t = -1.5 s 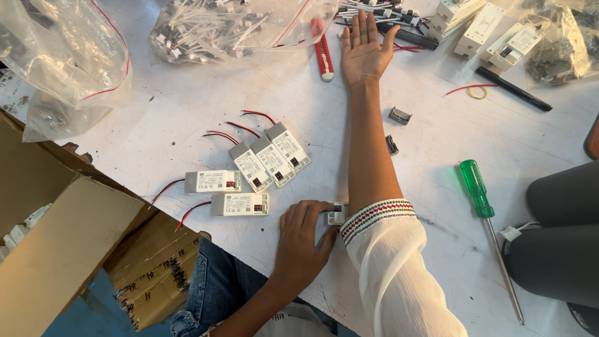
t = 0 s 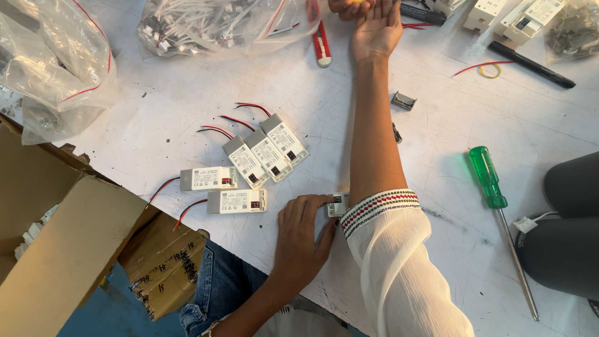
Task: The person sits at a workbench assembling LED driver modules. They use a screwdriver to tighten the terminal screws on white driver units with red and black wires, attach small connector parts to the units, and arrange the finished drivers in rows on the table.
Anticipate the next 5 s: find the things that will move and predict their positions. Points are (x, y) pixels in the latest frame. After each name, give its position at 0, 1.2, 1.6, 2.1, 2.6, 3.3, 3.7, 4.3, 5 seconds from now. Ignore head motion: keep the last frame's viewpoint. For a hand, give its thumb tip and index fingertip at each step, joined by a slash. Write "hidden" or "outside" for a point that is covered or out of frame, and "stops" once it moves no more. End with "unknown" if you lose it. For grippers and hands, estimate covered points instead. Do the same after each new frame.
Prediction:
yellow round sweet: hidden (379, 16) (372, 17) (381, 3) hidden hidden hidden hidden (171, 309)
white LED driver with red and black wires: (339, 205) (338, 205) (336, 205) (342, 201) (360, 201) stops
left hand: (333, 222)/(328, 200) (332, 222)/(327, 200) (331, 222)/(326, 200) (340, 219)/(327, 190) (254, 268)/(290, 255) (258, 300)/(279, 291) (265, 307)/(286, 298) (274, 301)/(288, 296) (180, 265)/(177, 261)
right hand: outside outside (392, 0)/outside outside (287, 220)/(292, 238) outside outside outside (174, 281)/(163, 267)

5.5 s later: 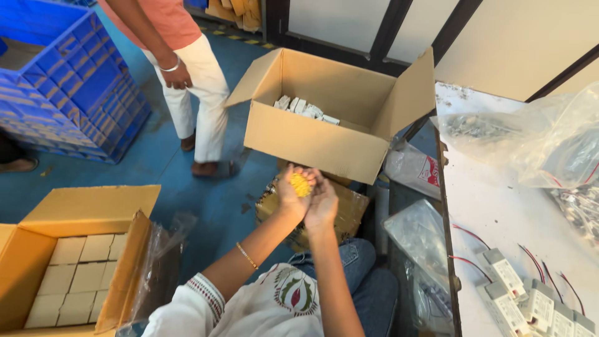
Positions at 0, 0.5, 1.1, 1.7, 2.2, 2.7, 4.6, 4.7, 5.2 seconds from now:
left hand: (290, 162)/(298, 172) (284, 163)/(290, 178) (297, 159)/(300, 180) (323, 165)/(320, 190) (364, 217)/(355, 242) (380, 267)/(367, 288) (381, 280)/(364, 279) (376, 290)/(357, 287) outside
right hand: (327, 181)/(315, 171) (315, 183)/(303, 174) (316, 186)/(313, 191) (325, 196)/(319, 193) (347, 243)/(339, 233) (368, 291)/(367, 285) outside outside outside

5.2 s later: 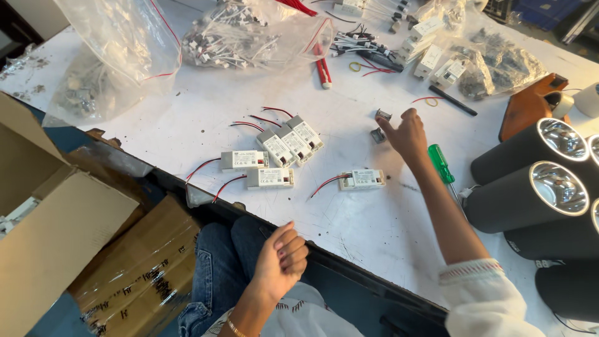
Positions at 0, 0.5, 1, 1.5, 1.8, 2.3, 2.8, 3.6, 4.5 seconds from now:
white LED driver with red and black wires: (362, 179) (362, 179) (362, 179) (362, 179) (362, 179) (369, 208) (365, 223) (361, 225) (362, 213)
small grey terminal cover: (383, 116) (378, 112) (376, 137) (386, 184) (368, 164) (366, 204) (367, 217) (352, 219) hidden
left hand: (290, 225)/(277, 249) (316, 184)/(303, 207) (326, 180)/(305, 199) (325, 181)/(306, 200) (332, 182)/(312, 200) (340, 178)/(324, 197) (322, 180)/(319, 209) (315, 185)/(313, 210) (282, 170)/(273, 193)
right hand: (377, 121)/(404, 118) (375, 119)/(384, 106) (388, 140)/(379, 138) (406, 180)/(398, 174) (373, 169)/(379, 154) (371, 219)/(367, 193) (373, 235)/(372, 208) (356, 236)/(353, 221) (318, 210)/(320, 205)

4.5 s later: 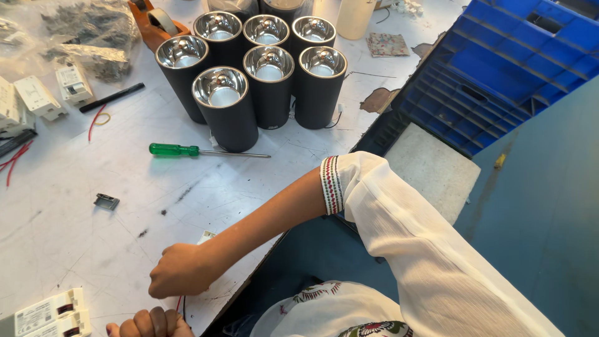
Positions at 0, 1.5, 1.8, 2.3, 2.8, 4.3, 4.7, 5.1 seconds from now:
white LED driver with red and black wires: (206, 240) (199, 258) (198, 259) (203, 247) (112, 234) (33, 285) stops
small grey terminal cover: hidden (197, 269) (196, 269) (186, 257) (82, 247) (0, 300) stops
white LED driver without wires: (72, 81) (72, 81) (72, 81) (72, 81) (72, 81) (72, 81) (83, 82) (92, 83)
left hand: (115, 321)/outside (136, 296)/(171, 311) (136, 296)/(171, 310) (128, 323)/outside (148, 301)/(182, 314) (192, 286)/(199, 290) (187, 291)/(206, 312) (225, 291)/(237, 309)
right hand: (184, 290)/(178, 288) (208, 271)/(196, 252) (208, 269)/(191, 253) (188, 245)/(187, 249) (78, 227)/(78, 230) outside (65, 103)/(29, 92) (101, 76)/(53, 79)

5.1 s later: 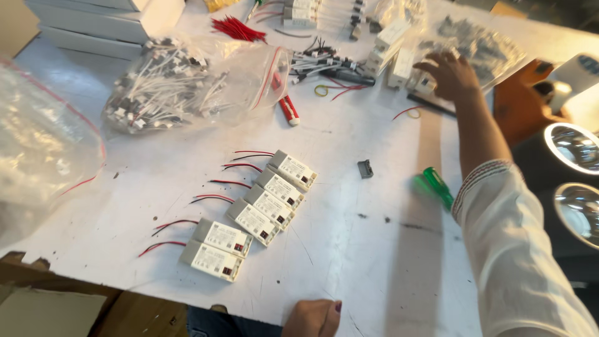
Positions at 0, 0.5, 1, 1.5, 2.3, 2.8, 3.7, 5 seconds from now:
white LED driver without wires: (426, 82) (422, 74) (376, 215) (368, 221) (361, 243) stops
white LED driver without wires: hidden hidden (363, 206) (364, 252) (358, 265) (355, 262) (358, 271) (358, 271)
white LED driver without wires: (402, 66) (402, 66) (402, 66) (402, 66) (402, 66) (402, 66) hidden (461, 245)
left hand: (337, 305)/(324, 323) (334, 308)/(323, 327) (315, 270)/(311, 301) (312, 260)/(308, 293) (309, 262)/(304, 295) (309, 262)/(304, 297) (336, 285)/(324, 317) (317, 261)/(307, 292)
right hand: (435, 83)/(411, 61) (428, 89)/(417, 61) (375, 228)/(374, 192) (357, 237)/(374, 202) (364, 278)/(367, 264) (367, 255)/(365, 249) (386, 66)/(417, 30) (452, 244)/(466, 232)

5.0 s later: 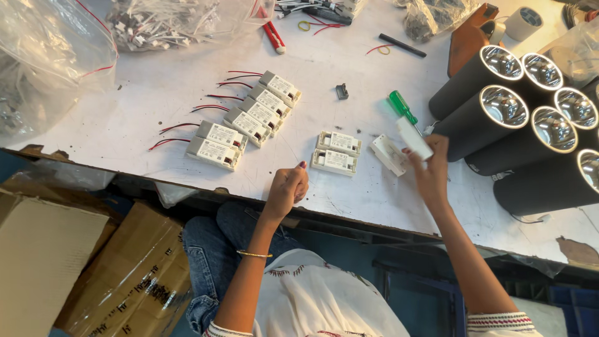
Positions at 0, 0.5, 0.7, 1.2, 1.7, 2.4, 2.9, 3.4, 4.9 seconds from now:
white LED driver without wires: (414, 138) (351, 122) (340, 129) stops
white LED driver without wires: (388, 154) (388, 154) (388, 154) (394, 144) (375, 126) (337, 170) (336, 184) (345, 101) (342, 111)
left hand: (301, 165)/(293, 191) (300, 162)/(292, 190) (300, 162)/(292, 190) (299, 164)/(292, 193) (299, 164)/(292, 193) (300, 165)/(292, 194) (299, 167)/(292, 195) (300, 165)/(292, 194) (268, 167)/(261, 195)
right hand: (410, 150)/(421, 141) (360, 114)/(357, 113) (351, 123)/(351, 118) (398, 141)/(386, 138) (378, 120)/(364, 118) (337, 156)/(334, 140) (338, 198)/(330, 173) (345, 116)/(345, 87) (354, 112)/(347, 103)

